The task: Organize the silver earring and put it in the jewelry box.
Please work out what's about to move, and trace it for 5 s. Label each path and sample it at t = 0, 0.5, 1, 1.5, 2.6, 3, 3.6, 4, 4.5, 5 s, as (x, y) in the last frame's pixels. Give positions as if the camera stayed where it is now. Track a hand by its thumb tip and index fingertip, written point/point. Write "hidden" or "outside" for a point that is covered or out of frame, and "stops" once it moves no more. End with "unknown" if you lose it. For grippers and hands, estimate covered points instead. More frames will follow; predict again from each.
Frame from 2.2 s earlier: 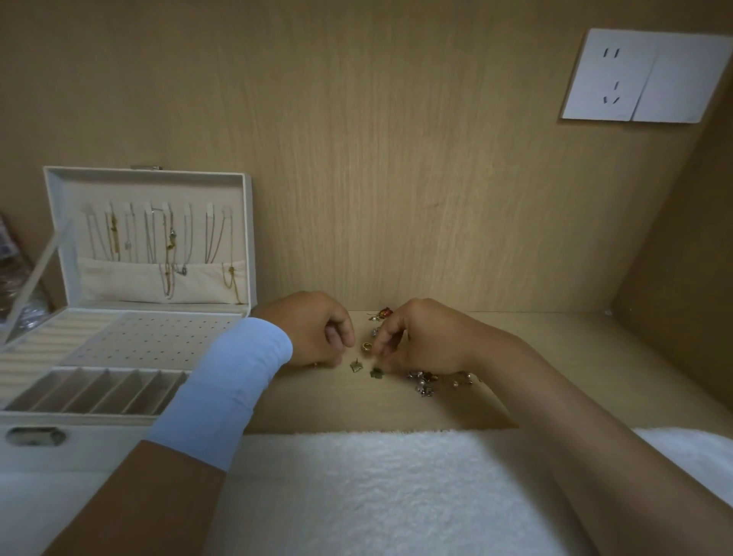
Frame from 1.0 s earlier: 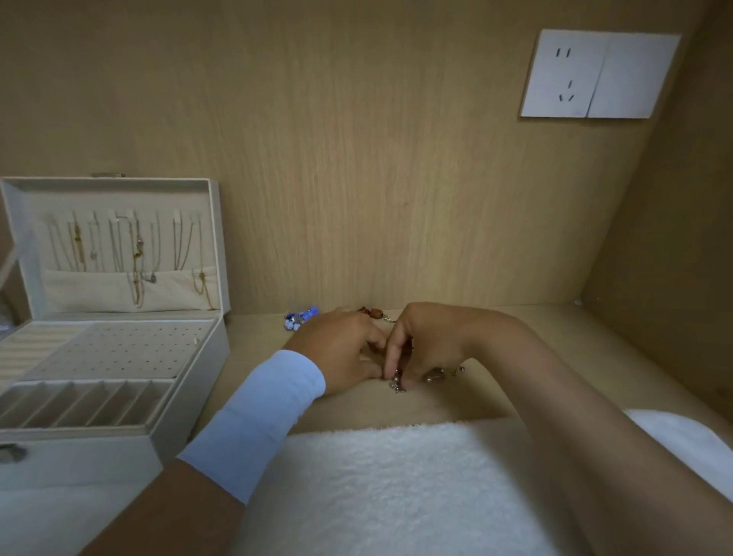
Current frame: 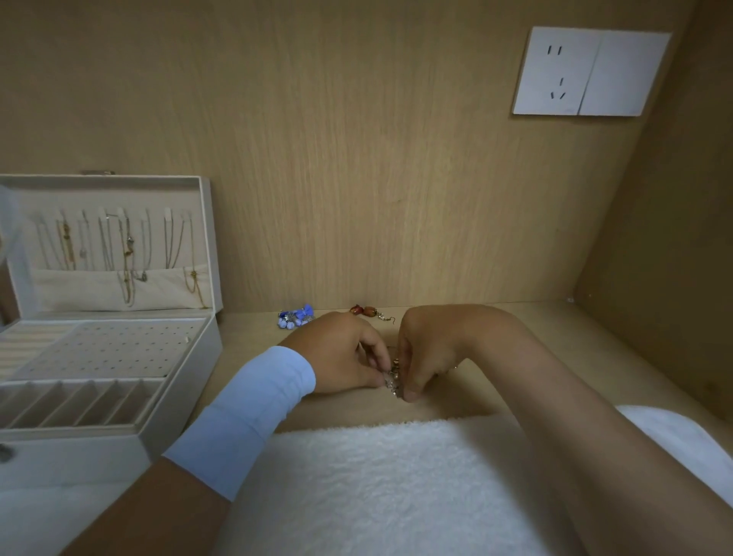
left hand: (387, 379)/(390, 371) (392, 389)/(391, 372) (395, 288)/(397, 275) (387, 296)/(390, 290) (387, 323)/(392, 319) (397, 325)/(398, 322) (419, 324)/(421, 317) (424, 342)/(425, 339) (431, 307)/(432, 305) (398, 299)/(413, 296)
right hand: (398, 402)/(406, 382) (395, 392)/(410, 385) (400, 282)/(398, 293) (399, 347)/(395, 341) (406, 322)/(406, 320) (411, 322)/(408, 322) (428, 327)/(424, 327) (446, 345)/(451, 340) (423, 301)/(426, 302) (448, 355)/(451, 345)

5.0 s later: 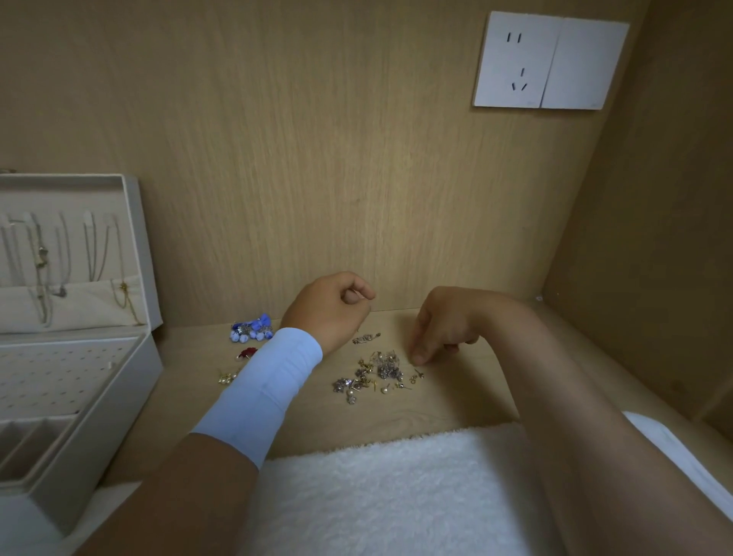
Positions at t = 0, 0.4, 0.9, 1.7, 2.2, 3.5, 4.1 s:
left hand: (360, 306)/(375, 302) (385, 309)/(388, 310) (384, 318)/(387, 318) (376, 343)/(385, 341) (376, 356)/(381, 358) (373, 305)/(378, 314) (420, 328)/(421, 330)
right hand: (414, 364)/(418, 353) (411, 318)/(392, 315) (398, 323)/(399, 322) (385, 349)/(385, 347) (389, 335)/(395, 350) (398, 319)/(389, 322) (424, 332)/(417, 330)

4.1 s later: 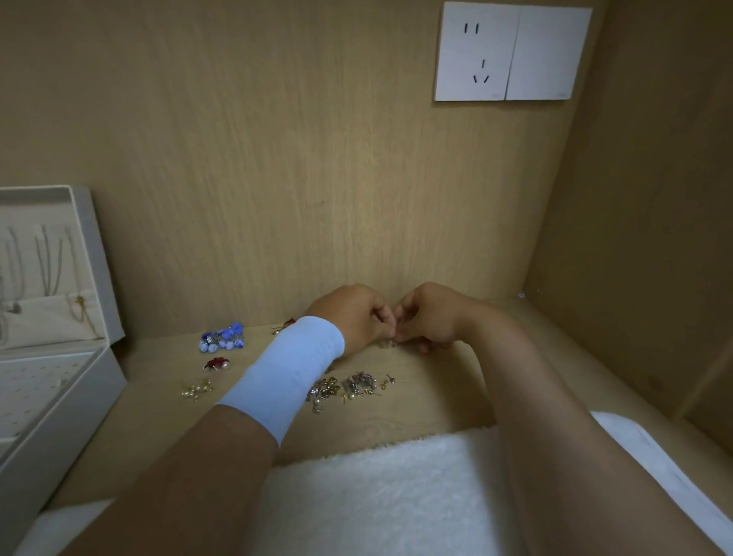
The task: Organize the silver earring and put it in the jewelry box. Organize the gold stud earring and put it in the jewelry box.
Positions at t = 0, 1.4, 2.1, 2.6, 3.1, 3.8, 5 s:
silver star-shaped earring: hidden hidden hidden hidden hidden (301, 408) (283, 389)
left hand: (392, 331)/(393, 333) (329, 365)/(337, 361) (304, 367)/(313, 359) (308, 361)/(316, 359) (305, 370)/(301, 367) (274, 391)/(293, 382) (285, 387)/(286, 382)
right hand: (397, 335)/(392, 332) (386, 390)/(380, 377) (347, 328)/(346, 333) (322, 350)/(327, 356) (319, 379)/(309, 375) (314, 399)/(305, 384) (319, 389)/(309, 385)

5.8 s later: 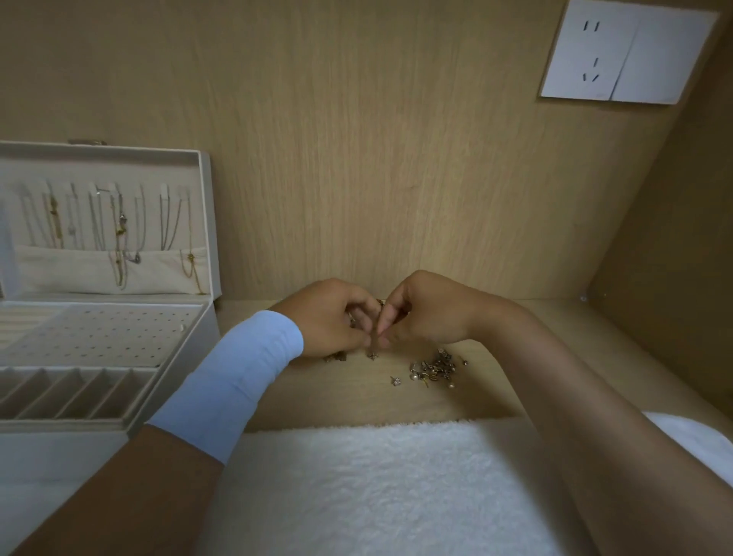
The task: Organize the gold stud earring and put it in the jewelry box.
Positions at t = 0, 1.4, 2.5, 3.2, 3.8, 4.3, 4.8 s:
silver star-shaped earring: (369, 336) (339, 382) (320, 381) stops
round silver stud earring: (396, 381) (376, 377) (356, 286) (365, 378) hidden hidden (371, 381)
left hand: (370, 343)/(385, 324) (340, 381)/(347, 379) (356, 292)/(354, 283) (338, 378)/(342, 364) (423, 378)/(423, 366) (411, 355)/(430, 346) (430, 312)/(440, 312)
right hand: (379, 344)/(377, 340) (382, 379)/(369, 376) (358, 285)/(355, 290) (365, 383)/(359, 369) (442, 386)/(478, 372) (448, 387)/(477, 382) (470, 306)/(470, 307)

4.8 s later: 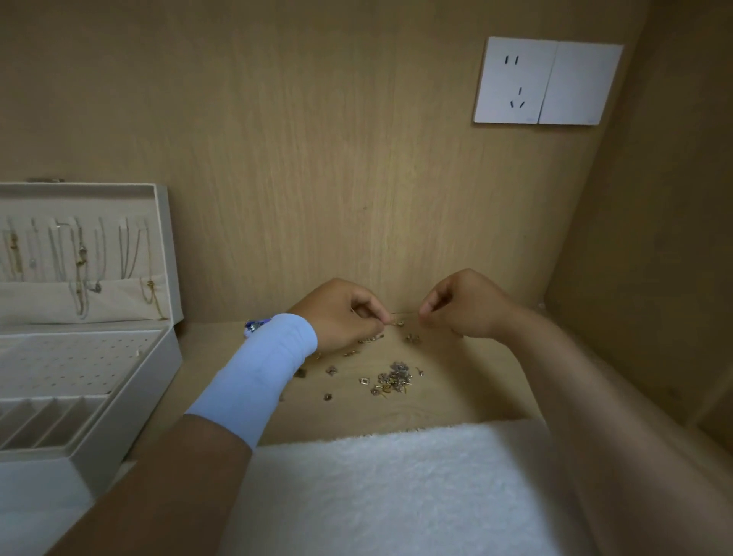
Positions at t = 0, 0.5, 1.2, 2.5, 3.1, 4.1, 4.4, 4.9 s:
silver flower earring: hidden hidden hidden (378, 339) (351, 380) (341, 369) stops
square silver stud earring: (364, 381) (364, 381) (364, 381) (365, 337) (348, 337) (322, 320) (331, 319) (347, 298)
left hand: (382, 326)/(391, 326) (393, 350)/(404, 348) (381, 339)/(393, 330) (362, 338)/(365, 337) (351, 337)/(348, 339) (323, 315)/(325, 326) (329, 315)/(337, 315) (345, 287)/(354, 290)
right hand: (423, 318)/(422, 319) (409, 351)/(409, 346) (404, 338)/(399, 335) (384, 342)/(382, 348) (351, 383)/(346, 376) (343, 361)/(344, 367) (337, 339)/(337, 332) (344, 305)/(350, 299)

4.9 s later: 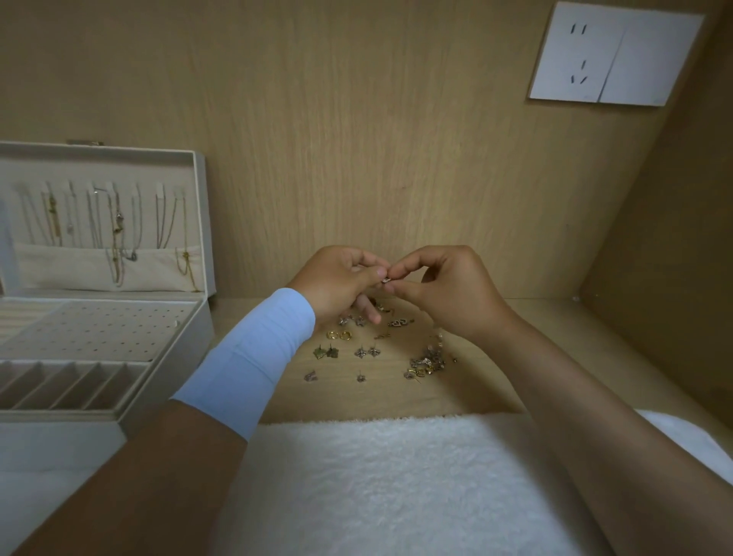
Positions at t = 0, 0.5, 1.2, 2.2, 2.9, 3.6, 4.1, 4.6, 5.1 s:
square silver stud earring: (386, 279) (377, 299) (411, 310) (390, 378) stops
round silver stud earring: (409, 375) (409, 375) (408, 372) (353, 378) stops
gold stud earring: hidden hidden hidden hidden (419, 374) (419, 374) (419, 374) (417, 373) (375, 329)
left hand: (384, 267)/(392, 271) (376, 293)/(384, 284) (411, 368)/(414, 368) (351, 376)/(354, 375) (414, 344)/(423, 348) (419, 319)/(409, 301) (407, 315)/(401, 308) (390, 332)/(402, 319) (336, 317)/(349, 298)
right hand: (383, 286)/(391, 280) (379, 302)/(375, 297) (414, 312)/(415, 317) (390, 378)/(385, 375) (436, 369)/(428, 357) (410, 301)/(412, 303) (411, 309)/(406, 296) (420, 380)/(413, 371) (376, 330)/(378, 330)

